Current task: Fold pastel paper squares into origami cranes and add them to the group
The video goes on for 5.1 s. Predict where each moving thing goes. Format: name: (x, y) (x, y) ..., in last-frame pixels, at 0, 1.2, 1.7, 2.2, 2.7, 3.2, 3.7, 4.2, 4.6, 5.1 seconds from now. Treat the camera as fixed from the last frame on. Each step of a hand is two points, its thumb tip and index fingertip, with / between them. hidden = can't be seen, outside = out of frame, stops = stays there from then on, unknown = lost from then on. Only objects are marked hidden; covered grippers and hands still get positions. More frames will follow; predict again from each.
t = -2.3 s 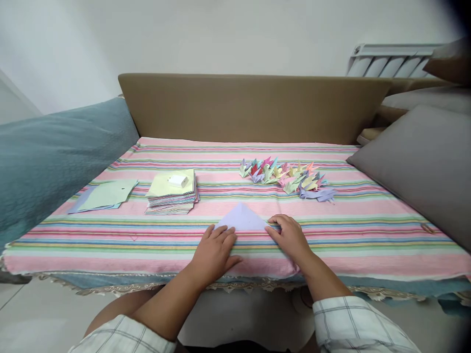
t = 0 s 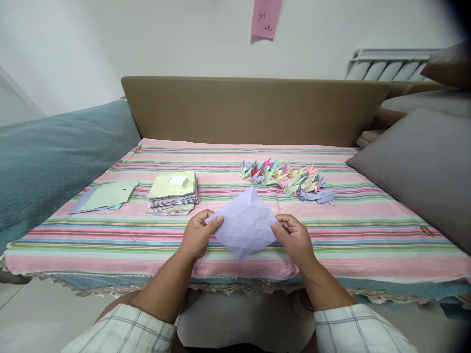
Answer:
lavender origami paper: (246, 225) (241, 231) (240, 230) (238, 231) (240, 230) (248, 235) (251, 235) (245, 240) (244, 240) (250, 231)
left hand: (222, 217)/(217, 223) (234, 232)/(227, 243) (231, 225)/(230, 219) (227, 224)/(228, 212) (231, 230)/(229, 214) (238, 252)/(243, 244) (248, 261)/(241, 254) (232, 246)/(236, 239) (236, 250)/(236, 233) (239, 238)/(238, 223)
right hand: (273, 224)/(271, 221) (246, 237)/(242, 225) (248, 235)/(244, 223) (244, 227)/(243, 213) (247, 238)/(243, 228) (252, 236)/(251, 236) (256, 239)/(254, 241) (246, 243)/(242, 236) (244, 246)/(244, 241) (265, 224)/(274, 205)

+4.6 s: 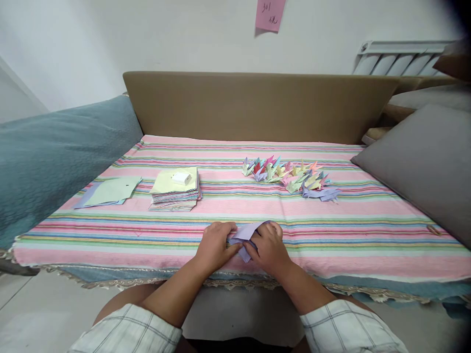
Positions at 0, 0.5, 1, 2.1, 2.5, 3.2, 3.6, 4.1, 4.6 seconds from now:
lavender origami paper: (246, 236) (252, 227) (252, 227) (248, 229) (249, 231) (251, 233) (253, 233) (250, 233) (247, 235)
left hand: (238, 246)/(238, 229) (241, 234)/(240, 219) (243, 235)/(242, 213) (242, 234)/(241, 211) (242, 235)/(243, 214) (240, 237)/(251, 224) (239, 241)/(253, 229) (235, 240)/(250, 235) (228, 242)/(241, 241)
right hand: (246, 242)/(246, 238) (267, 220)/(277, 202) (261, 219)/(264, 207) (269, 225)/(252, 225) (265, 223)/(250, 221) (261, 231)/(255, 228) (267, 229)/(255, 223) (258, 235)/(254, 232) (257, 234)/(254, 233)

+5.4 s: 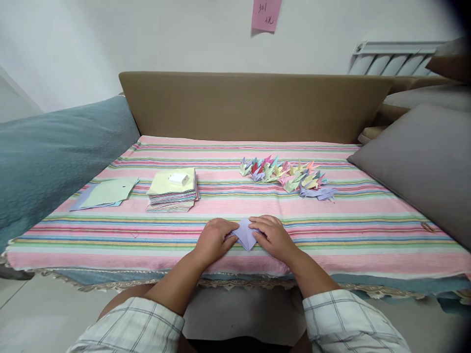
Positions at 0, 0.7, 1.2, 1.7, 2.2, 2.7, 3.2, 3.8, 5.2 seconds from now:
lavender origami paper: (245, 234) (242, 235) (239, 232) (242, 233) (241, 233) (241, 232) (244, 230) (246, 229) (255, 228)
left hand: (237, 237)/(241, 227) (229, 229)/(238, 214) (229, 231)/(228, 223) (237, 234)/(239, 232) (239, 236)/(241, 232) (248, 255)/(245, 234) (247, 245)/(245, 224) (250, 242)/(248, 225) (254, 237)/(252, 231)
right hand: (254, 233)/(248, 228) (255, 234)/(246, 231) (252, 233)/(248, 231) (251, 234)/(248, 230) (252, 235)/(248, 230) (252, 235)/(248, 230) (256, 235)/(249, 231) (255, 234)/(251, 229) (259, 239)/(259, 231)

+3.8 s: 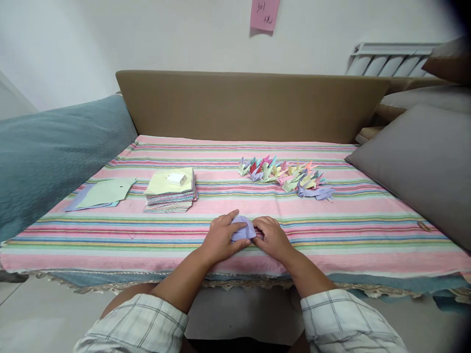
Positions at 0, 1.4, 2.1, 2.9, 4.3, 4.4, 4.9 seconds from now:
left hand: (249, 243)/(247, 225) (252, 238)/(251, 232) (245, 234)/(244, 236) (241, 232)/(235, 238) (224, 234)/(226, 220) (223, 234)/(226, 217) (223, 237)/(227, 237)
right hand: (254, 235)/(249, 230) (257, 240)/(257, 231) (255, 234)/(254, 236) (251, 231)/(254, 236) (249, 235)/(253, 234) (249, 235)/(249, 231) (245, 238)/(246, 239)

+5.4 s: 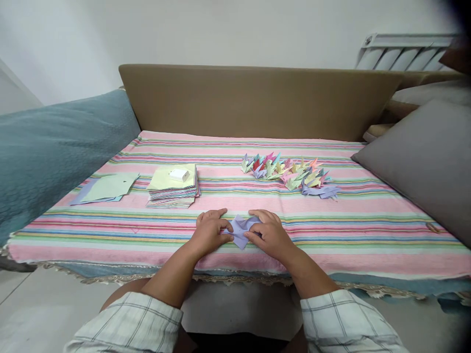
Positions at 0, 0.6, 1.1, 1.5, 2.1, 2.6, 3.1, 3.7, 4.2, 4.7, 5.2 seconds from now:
lavender origami paper: (241, 231) (240, 232) (239, 232) (240, 232) (240, 233) (240, 233) (240, 233) (240, 231) (247, 230) (250, 230) (251, 228)
left hand: (232, 238)/(232, 233) (234, 234)/(229, 236) (231, 236)/(224, 235) (232, 234)/(233, 210) (233, 227)/(235, 223) (235, 227)/(234, 229) (234, 227)/(237, 227) (232, 232)/(237, 230) (241, 240)/(248, 231) (241, 243)/(248, 233) (243, 243)/(252, 234)
right hand: (245, 233)/(249, 237) (245, 234)/(249, 236) (245, 235)/(250, 236) (245, 233)/(246, 227) (245, 232)/(242, 229) (245, 233)/(239, 227) (244, 233)/(243, 231) (245, 232)/(246, 233) (253, 231)/(251, 230) (262, 229)/(259, 234) (259, 228)/(259, 221)

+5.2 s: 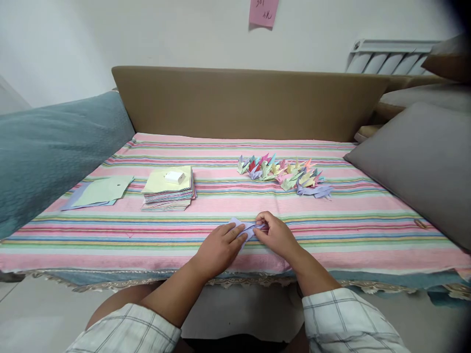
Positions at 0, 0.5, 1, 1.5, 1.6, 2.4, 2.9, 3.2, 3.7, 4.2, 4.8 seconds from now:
left hand: (240, 245)/(249, 235) (241, 245)/(251, 236) (241, 245)/(250, 237) (242, 246)/(250, 237) (242, 246)/(250, 237) (245, 259)/(251, 236) (243, 257)/(250, 236) (243, 259)/(250, 237) (244, 259)/(250, 237) (247, 258)/(250, 236) (248, 258)/(250, 236)
right hand: (256, 229)/(255, 222) (260, 225)/(257, 225) (259, 226)/(254, 225) (259, 227)/(257, 228) (262, 227)/(259, 228) (260, 228)/(262, 228) (258, 227)/(262, 231) (262, 228)/(264, 232) (263, 227)/(261, 226) (263, 226)/(258, 227) (264, 227)/(256, 225)

